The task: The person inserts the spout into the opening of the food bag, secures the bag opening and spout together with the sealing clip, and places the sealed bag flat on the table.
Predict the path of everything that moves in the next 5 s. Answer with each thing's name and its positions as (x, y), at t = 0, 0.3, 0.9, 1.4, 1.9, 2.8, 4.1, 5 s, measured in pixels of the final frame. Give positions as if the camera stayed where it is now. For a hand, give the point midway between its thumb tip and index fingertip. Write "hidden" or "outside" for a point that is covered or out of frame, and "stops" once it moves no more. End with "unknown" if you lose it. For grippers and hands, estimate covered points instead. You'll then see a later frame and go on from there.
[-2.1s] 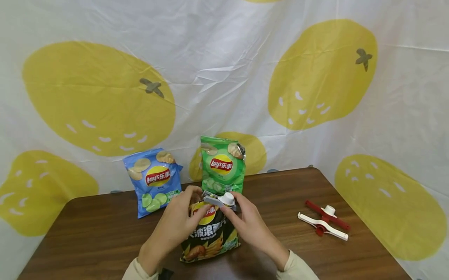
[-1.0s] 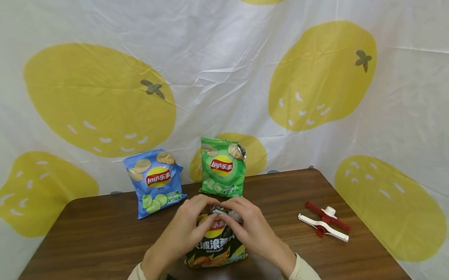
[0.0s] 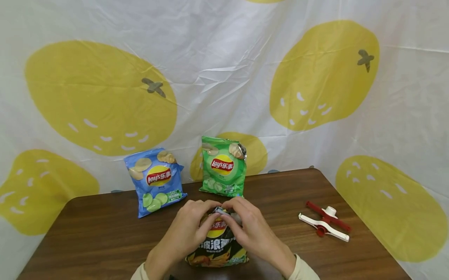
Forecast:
black Lay's chip bag: (217, 243) (217, 244) (217, 243) (224, 234) (225, 230) (256, 212) (272, 198) (273, 197)
grey sealing clip with white spout: (227, 214) (228, 214) (233, 215) (240, 207) (242, 205) (278, 188) (282, 176) (282, 177)
left hand: (225, 208) (225, 209) (222, 206) (206, 206) (217, 225) (243, 211) (256, 203) (203, 177)
right hand: (223, 209) (223, 210) (227, 212) (235, 205) (254, 194) (276, 218) (292, 196) (245, 176)

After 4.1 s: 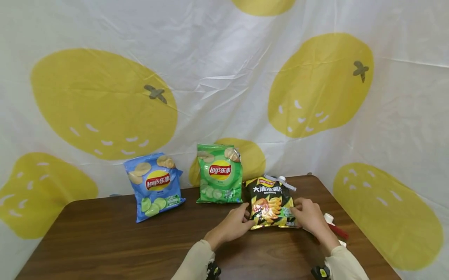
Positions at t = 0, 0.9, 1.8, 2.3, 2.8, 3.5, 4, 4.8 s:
green Lay's chip bag: (220, 174) (220, 174) (213, 180) (209, 181) (204, 189) (210, 222) (210, 228) (207, 226)
left hand: (254, 208) (202, 182) (202, 192) (202, 193) (196, 196) (205, 226) (204, 231) (194, 221)
right hand: (290, 201) (244, 181) (234, 192) (234, 192) (231, 195) (238, 225) (238, 231) (262, 213)

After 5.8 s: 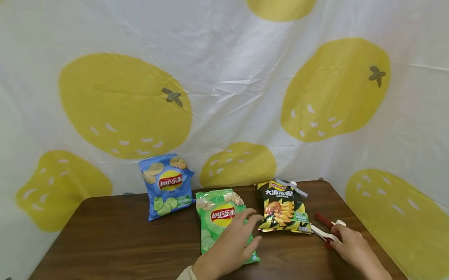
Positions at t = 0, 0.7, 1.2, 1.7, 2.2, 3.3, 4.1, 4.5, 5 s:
white sealing clip: (328, 236) (329, 236) (320, 231) (276, 226) (233, 216) (229, 218) (231, 223) (232, 220) (236, 222)
red spout: (328, 243) (332, 244) (325, 238) (279, 222) (241, 212) (242, 208) (242, 210) (241, 212) (246, 214)
left hand: (263, 222) (287, 234) (284, 223) (264, 216) (227, 211) (231, 212) (230, 215) (229, 214) (228, 211)
right hand: (327, 232) (332, 234) (324, 227) (281, 218) (244, 207) (233, 214) (236, 217) (239, 212) (245, 208)

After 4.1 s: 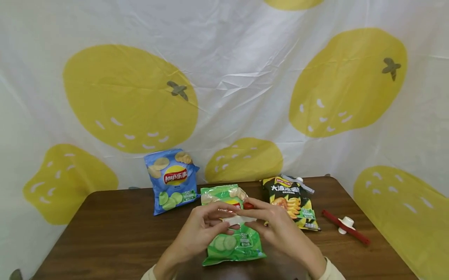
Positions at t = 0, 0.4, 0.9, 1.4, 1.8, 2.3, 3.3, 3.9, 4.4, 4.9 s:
white sealing clip: (238, 220) (240, 217) (243, 219) (244, 218) (248, 233) (254, 263) (245, 271) stops
red spout: (249, 207) (248, 209) (253, 211) (254, 210) (258, 204) (255, 207) (255, 207) (252, 192) (253, 207) (252, 216)
left hand: (237, 212) (235, 211) (234, 208) (229, 202) (236, 214) (243, 242) (229, 232) (216, 187) (207, 187) (210, 188)
right hand: (243, 213) (246, 209) (253, 205) (255, 199) (259, 195) (255, 199) (253, 198) (252, 183) (252, 196) (250, 202)

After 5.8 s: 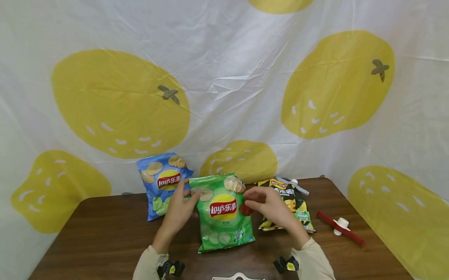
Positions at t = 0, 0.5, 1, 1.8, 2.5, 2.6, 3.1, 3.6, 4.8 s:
green Lay's chip bag: (222, 214) (219, 209) (216, 213) (215, 220) (213, 223) (213, 223) (214, 224) (215, 225) (213, 227)
red spout: (246, 208) (246, 209) (244, 215) (248, 207) (232, 207) (230, 208) (229, 206) (230, 206) (221, 203)
left hand: (201, 181) (204, 186) (210, 190) (211, 201) (229, 205) (229, 206) (231, 203) (232, 203) (226, 199)
right hand: (245, 196) (244, 198) (242, 207) (245, 198) (234, 201) (233, 202) (232, 201) (232, 202) (250, 278)

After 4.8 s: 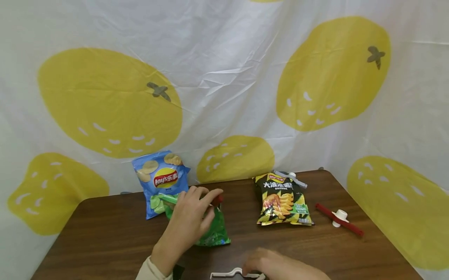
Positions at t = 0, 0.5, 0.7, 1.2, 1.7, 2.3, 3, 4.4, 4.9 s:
green Lay's chip bag: (209, 224) (208, 225) (206, 225) (206, 224) (208, 228) (209, 231) (211, 232) (208, 235) (211, 230)
white sealing clip: (237, 272) (238, 269) (243, 262) (255, 230) (229, 202) (215, 207) (218, 204) (215, 206) (219, 206)
red spout: (217, 200) (214, 200) (212, 199) (210, 198) (212, 197) (215, 199) (223, 202) (220, 206) (225, 208)
left hand: (222, 195) (219, 196) (217, 195) (216, 194) (214, 190) (217, 191) (223, 193) stops
right hand: (247, 273) (246, 279) (250, 265) (260, 230) (237, 209) (222, 212) (223, 201) stops

